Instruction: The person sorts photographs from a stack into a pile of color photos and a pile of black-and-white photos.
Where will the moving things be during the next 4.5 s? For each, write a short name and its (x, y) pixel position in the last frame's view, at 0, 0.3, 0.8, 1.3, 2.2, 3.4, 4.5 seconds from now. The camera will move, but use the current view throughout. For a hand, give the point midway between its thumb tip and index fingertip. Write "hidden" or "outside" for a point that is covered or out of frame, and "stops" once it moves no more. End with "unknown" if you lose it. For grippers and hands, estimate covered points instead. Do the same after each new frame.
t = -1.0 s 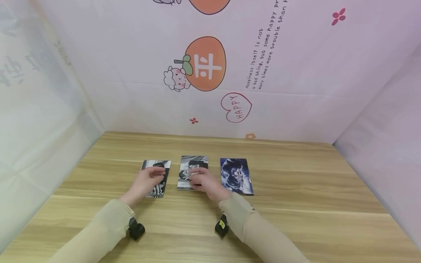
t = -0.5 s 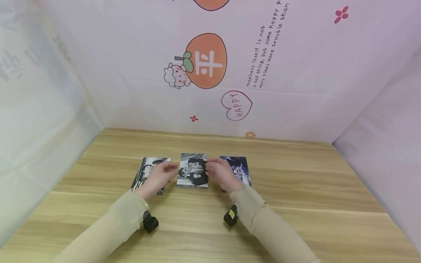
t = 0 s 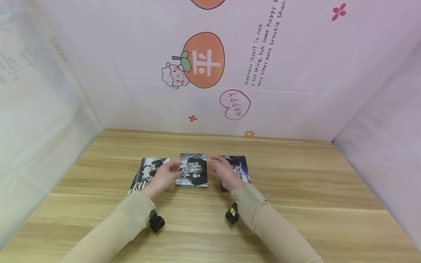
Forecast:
black-and-white photo of a dark-haired couple: (192, 170) (193, 170) (192, 170) (193, 170) (194, 169) (186, 178) (159, 177)
left hand: (185, 168) (185, 168) (185, 168) (185, 168) (183, 167) (174, 172) (149, 173)
right hand: (213, 161) (211, 163) (210, 164) (210, 163) (213, 162) (204, 168) (181, 171)

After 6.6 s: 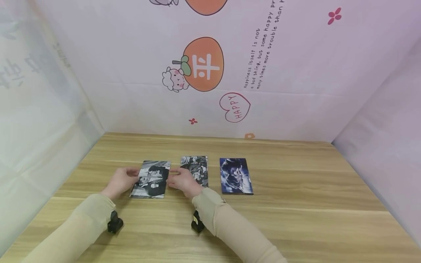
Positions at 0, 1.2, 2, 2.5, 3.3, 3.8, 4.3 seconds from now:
left hand: (142, 175) (161, 172) (176, 172) (184, 171) stops
right hand: (172, 175) (190, 173) (201, 171) (208, 170) stops

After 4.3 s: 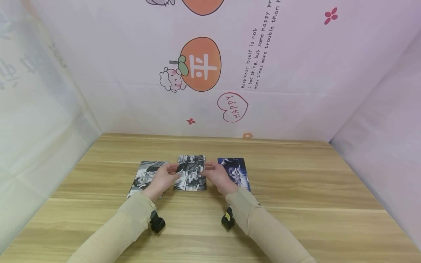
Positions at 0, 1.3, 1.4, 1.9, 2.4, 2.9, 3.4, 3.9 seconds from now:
high-contrast black-and-white photo: (191, 172) (183, 175) (181, 176) (168, 176) (153, 177) (149, 179) stops
left hand: (183, 170) (173, 171) (171, 171) (158, 173) (144, 176) (140, 177) stops
right hand: (207, 168) (203, 168) (201, 168) (189, 169) (174, 169) (172, 173) (170, 174) (168, 174)

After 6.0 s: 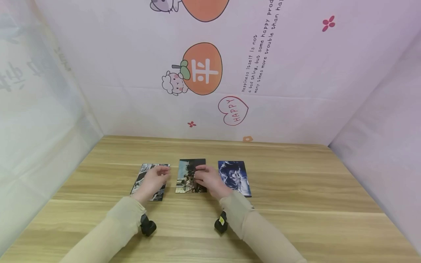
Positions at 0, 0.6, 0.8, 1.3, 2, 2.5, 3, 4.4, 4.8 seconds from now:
color photo with trees and blue sky: (191, 175) (191, 175) (191, 175) (191, 175) (192, 175) (193, 176) (192, 174) (202, 177) (211, 176)
left hand: (174, 172) (180, 172) (181, 171) (182, 173) stops
right hand: (199, 172) (209, 167) (210, 168) (211, 169) (210, 170) (211, 170) (211, 169) (220, 171) (230, 171)

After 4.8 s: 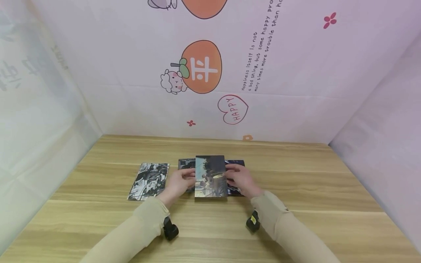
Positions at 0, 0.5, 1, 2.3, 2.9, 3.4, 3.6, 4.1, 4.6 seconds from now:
color photo with trees and blue sky: (210, 176) (223, 174) (230, 175) (234, 177) stops
left hand: (200, 175) (212, 173) (220, 175) (223, 176) (224, 176) (221, 174) (215, 172) (202, 168) (188, 169)
right hand: (230, 170) (241, 170) (248, 170) (250, 172) (251, 172) (248, 167) (244, 166) (235, 164) (222, 164)

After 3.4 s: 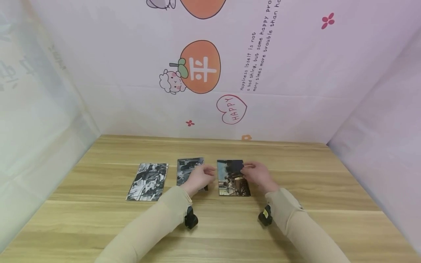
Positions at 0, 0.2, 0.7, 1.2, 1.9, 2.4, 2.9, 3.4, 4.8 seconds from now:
dark gray black-and-white photo: (190, 173) (190, 173) (190, 173) (190, 173) (190, 173) (185, 174) (187, 174) (185, 176) (181, 181)
left hand: (220, 174) (214, 172) (200, 168) (187, 169) (182, 171) (182, 172) (183, 172) (183, 173) (179, 171)
right hand: (247, 167) (243, 165) (233, 163) (221, 163) (211, 169) (208, 168) stops

